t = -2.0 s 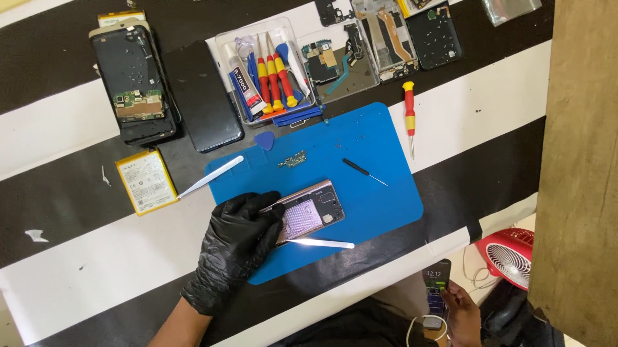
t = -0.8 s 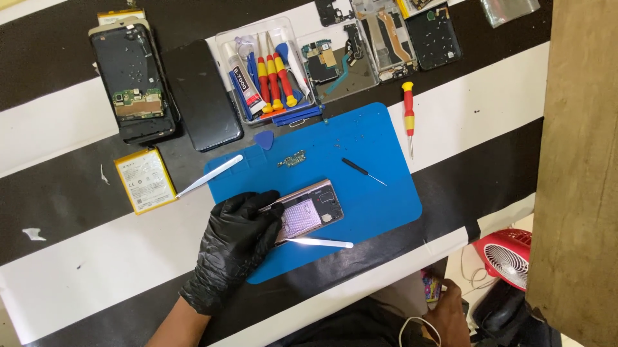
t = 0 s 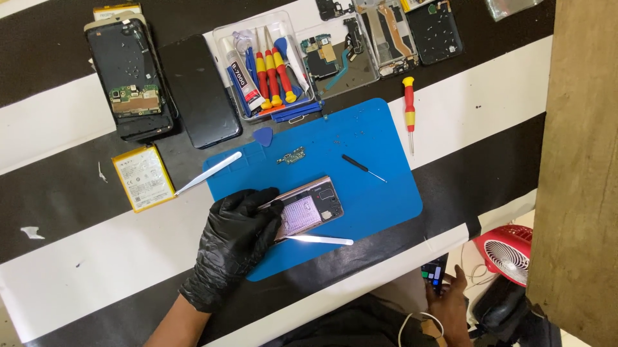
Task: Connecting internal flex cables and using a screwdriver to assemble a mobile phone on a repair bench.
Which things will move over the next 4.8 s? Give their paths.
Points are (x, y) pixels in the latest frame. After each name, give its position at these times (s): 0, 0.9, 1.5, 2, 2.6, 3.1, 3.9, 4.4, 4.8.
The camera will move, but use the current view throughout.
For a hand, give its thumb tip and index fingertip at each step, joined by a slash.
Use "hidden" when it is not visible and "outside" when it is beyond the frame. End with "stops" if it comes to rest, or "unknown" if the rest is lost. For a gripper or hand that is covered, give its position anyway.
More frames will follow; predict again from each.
right hand: (424, 284)/(457, 266) (424, 287)/(447, 270) (423, 288)/(425, 282) (422, 289)/(431, 279) (435, 285)/(441, 277) unknown

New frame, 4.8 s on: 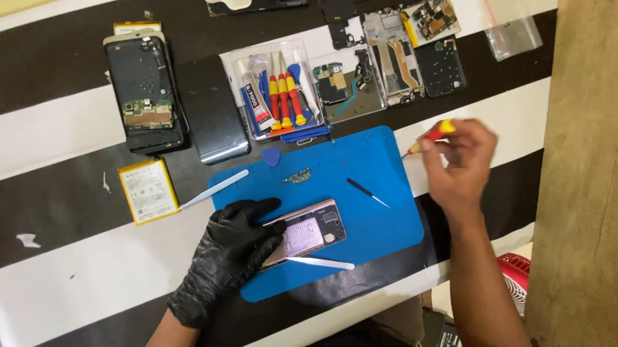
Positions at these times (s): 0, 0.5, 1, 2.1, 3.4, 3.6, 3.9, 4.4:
red and yellow screwdriver: (429, 138) (414, 127) (413, 128) (340, 183) (330, 185) stops
left hand: (280, 236)/(282, 222) (283, 236)/(281, 212) (297, 235)/(284, 202) (279, 237)/(283, 220) (284, 235)/(286, 215) stops
right hand: (427, 142)/(459, 123) (399, 138)/(440, 105) (401, 134)/(441, 103) (334, 191)/(373, 149) (323, 193)/(356, 158) stops

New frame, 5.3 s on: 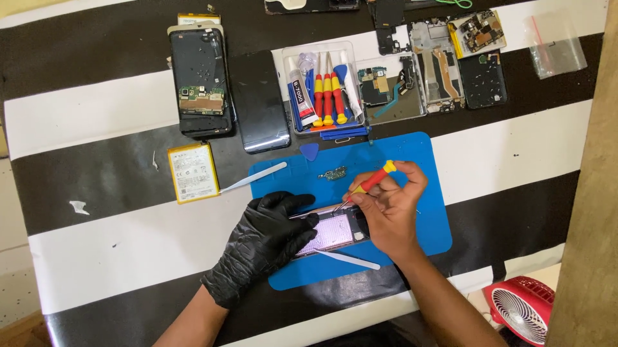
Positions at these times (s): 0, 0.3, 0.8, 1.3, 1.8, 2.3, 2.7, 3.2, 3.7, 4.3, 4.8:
red and yellow screwdriver: (368, 184) (367, 185) (366, 188) (344, 213) (346, 214) (341, 216) (343, 212) (346, 212) (342, 212) (340, 216) (342, 211)
left hand: (323, 228)/(323, 204) (324, 228)/(323, 203) (321, 230)/(320, 213) (318, 230)/(320, 215) (312, 228)/(315, 220) (314, 229)/(314, 220) (316, 228)/(317, 216) (315, 228)/(312, 221) (316, 228)/(316, 216) (318, 230)/(321, 210) (319, 230)/(320, 212)
right hand: (357, 195)/(393, 164) (356, 195)/(392, 165) (355, 198)/(390, 171) (341, 219)/(343, 214) (338, 222)/(345, 215) (340, 222)/(341, 221) (340, 219)/(344, 215) (342, 220)/(352, 212) (341, 218)/(344, 215) (342, 221)/(344, 220) (341, 219)/(344, 213)

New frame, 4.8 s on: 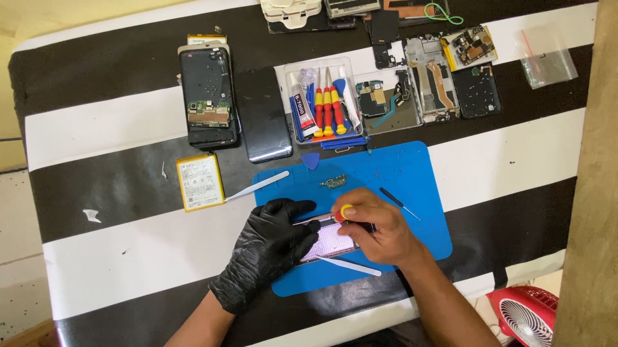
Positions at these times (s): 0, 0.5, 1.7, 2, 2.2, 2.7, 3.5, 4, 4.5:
red and yellow screwdriver: (342, 215) (341, 215) (342, 212) (345, 211) (344, 216) (348, 218) (345, 220) (348, 214) (409, 200)
left hand: (321, 235)/(321, 217) (321, 234)/(321, 215) (320, 233)/(320, 220) (316, 233)/(316, 224) (318, 232)/(315, 221) (318, 233)/(315, 226) (312, 235)/(313, 218) (305, 232)/(311, 212) (309, 230)/(314, 211)
right hand: (341, 223)/(344, 216) (342, 220)/(340, 215) (341, 217)/(342, 206) (343, 214)/(348, 205) (343, 219)/(349, 212) (345, 219)/(352, 214) (343, 225)/(347, 221) (344, 219)/(350, 209) (391, 210)/(439, 190)

